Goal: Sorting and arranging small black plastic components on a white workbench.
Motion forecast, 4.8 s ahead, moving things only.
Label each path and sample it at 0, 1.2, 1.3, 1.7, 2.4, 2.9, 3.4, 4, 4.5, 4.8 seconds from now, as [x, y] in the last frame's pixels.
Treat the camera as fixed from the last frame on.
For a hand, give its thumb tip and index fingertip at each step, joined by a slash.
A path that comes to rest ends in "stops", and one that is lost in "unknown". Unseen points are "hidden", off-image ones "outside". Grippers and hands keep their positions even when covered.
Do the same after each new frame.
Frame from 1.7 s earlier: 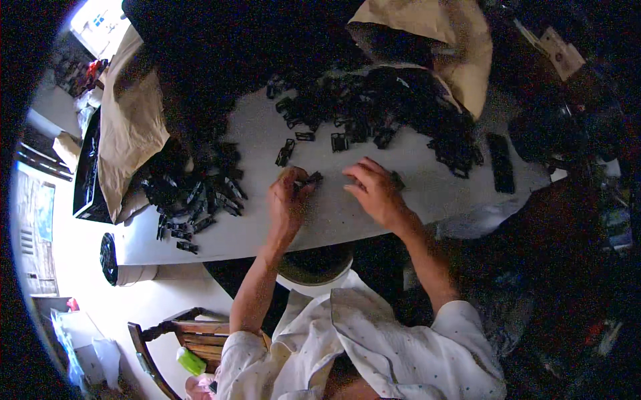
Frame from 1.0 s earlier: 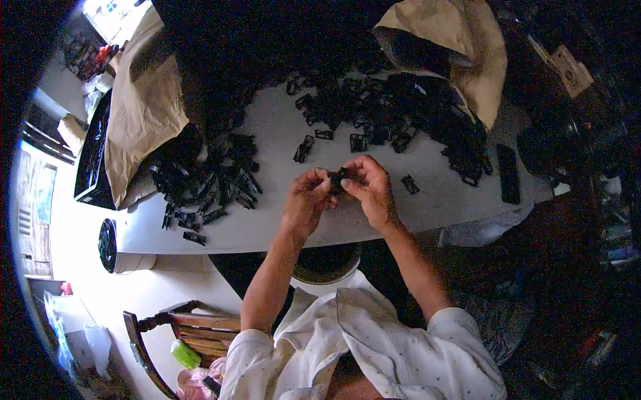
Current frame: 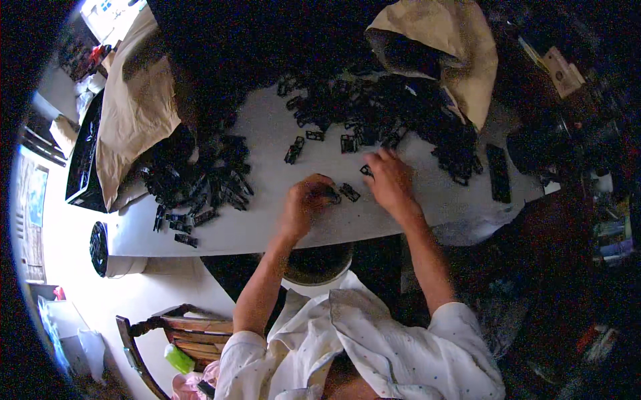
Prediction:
black plastic clip frame: hidden hidden hidden [351, 138] [352, 160] stops
black plastic clip frame: hidden hidden hidden hidden hidden [313, 139] [313, 137] [320, 154] stops
black plastic clip frame: [294, 151] [294, 151] [294, 151] [294, 151] [294, 151] [294, 151] [294, 151] [294, 151] [295, 153] [281, 148]
black plastic clip frame: hidden hidden hidden hidden hidden [391, 145] [392, 146] [420, 162] [425, 170] [425, 170]
left hand: [324, 199]/[330, 185] [316, 151]/[321, 142] [328, 150]/[334, 142] [337, 144]/[340, 139] [309, 137]/[312, 132] [316, 151]/[319, 136] [315, 153]/[312, 147] [278, 149]/[274, 141] [288, 159]/[284, 151] [279, 156]/[277, 145]
right hand: [371, 171]/[373, 157] [360, 141]/[356, 129] [372, 151]/[370, 137] [366, 149]/[363, 133] [364, 151]/[368, 141] [402, 149]/[398, 136] [395, 150]/[396, 137] [422, 168]/[423, 155] [319, 149]/[311, 142] [315, 138]/[306, 132]

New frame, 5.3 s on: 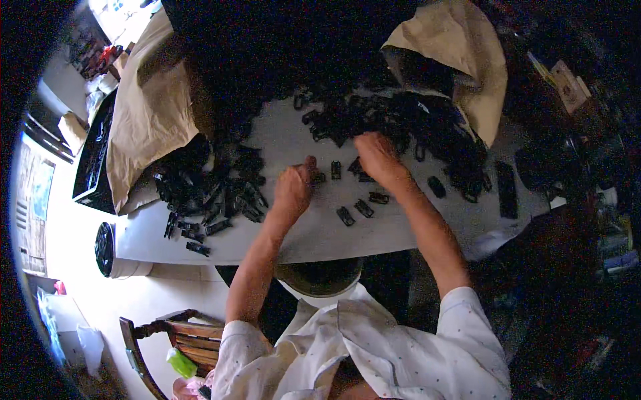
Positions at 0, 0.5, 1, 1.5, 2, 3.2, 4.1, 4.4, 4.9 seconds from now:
left hand: [306, 174]/[310, 166] [318, 173]/[319, 171] [316, 190]/[322, 182] [424, 188]/[424, 185] [406, 171]/[409, 175] [355, 254]/[350, 243] [242, 227]/[239, 218] [236, 225]/[235, 217] [245, 217]/[245, 200]
right hand: [366, 153]/[361, 148] [363, 158]/[361, 146] [435, 187]/[438, 174] [424, 202]/[426, 178] [433, 191]/[441, 171] [370, 262]/[365, 246] [350, 215]/[361, 202] [347, 220]/[357, 205] [353, 216]/[359, 206]

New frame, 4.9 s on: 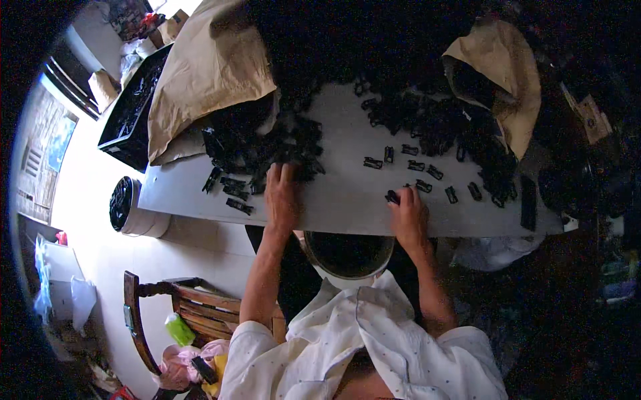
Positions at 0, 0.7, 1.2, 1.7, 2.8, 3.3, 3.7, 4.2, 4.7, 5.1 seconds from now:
black plastic clip frame: [393, 197] [380, 203] [374, 214] [372, 219] hidden hidden hidden hidden hidden hidden
black plastic clip frame: [452, 195] [452, 195] [452, 195] [452, 195] [452, 195] [452, 195] [452, 195] [452, 195] [449, 191] [390, 220]
black plastic clip frame: [475, 191] [475, 191] [475, 191] [475, 191] [475, 191] [471, 189] [469, 198] [458, 195] hidden hidden
black plastic clip lever: hidden [361, 205] [362, 212] [363, 218] hidden hidden hidden hidden hidden hidden
black plastic clip lever: hidden [301, 176] [301, 176] [301, 176] [301, 176] [312, 186] [314, 188] [347, 205] [359, 212] [374, 220]
left hand: [294, 184]/[298, 168] [353, 200]/[359, 197] [357, 208]/[363, 205] [365, 218]/[368, 208] [324, 236]/[329, 218] [297, 190]/[300, 180] [308, 195]/[308, 184] [334, 209]/[334, 203] [345, 213]/[349, 207] [361, 216]/[369, 213]
right hand: [394, 202]/[401, 193] [378, 207]/[382, 193] [378, 223]/[381, 206] [378, 226]/[378, 216] [440, 196]/[443, 191] [474, 195]/[479, 186] [476, 200]/[479, 186] [455, 202]/[463, 191] [448, 199]/[456, 189] [392, 230]/[394, 214]

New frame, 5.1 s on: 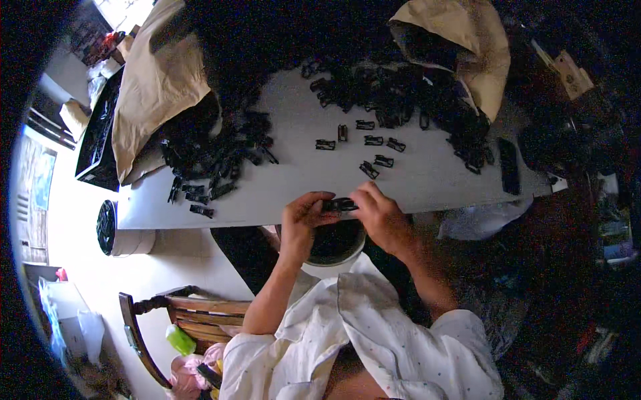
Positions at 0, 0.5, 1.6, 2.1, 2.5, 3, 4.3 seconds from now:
black plastic clip frame: [384, 161] [384, 161] [384, 161] [384, 161] [384, 161] [379, 159] [341, 204]
black plastic clip frame: [346, 204] [335, 216] hidden hidden hidden hidden hidden
black plastic clip lever: [267, 155] [267, 155] [267, 155] [275, 153] [306, 178] [325, 197] [335, 204]
black plastic clip frame: hidden hidden [461, 175] [428, 175] [412, 172] hidden hidden
left hand: [320, 203]/[329, 198] [332, 223]/[335, 205] [316, 235]/[319, 224] [263, 155]/[271, 146] [300, 178]/[302, 175] [317, 201]/[320, 194] [333, 205]/[337, 196]
right hand: [355, 213]/[354, 196] [344, 227]/[345, 218] [466, 177]/[468, 167] [434, 173]/[434, 160] [412, 178]/[417, 164] [383, 168]/[384, 154] [356, 211]/[352, 197]

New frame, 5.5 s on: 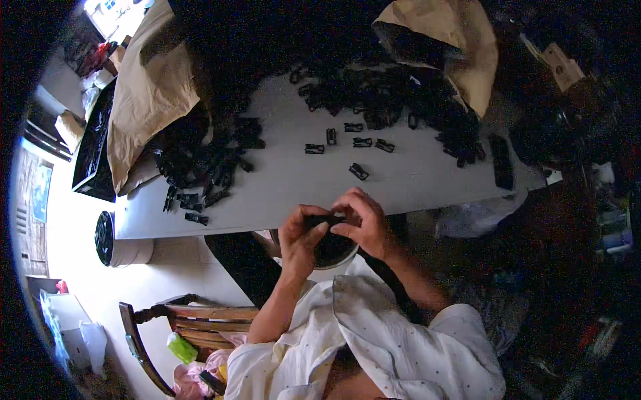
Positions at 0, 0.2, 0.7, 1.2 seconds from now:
black plastic clip frame: [413, 120] [413, 120] [412, 115] [429, 158]
left hand: [328, 225]/[324, 215] [329, 237]/[326, 228] [325, 245]/[329, 236] [236, 173]/[241, 161]
right hand: [335, 228]/[339, 208] [334, 236]/[338, 223] [409, 119]/[416, 112] [426, 163]/[429, 149]

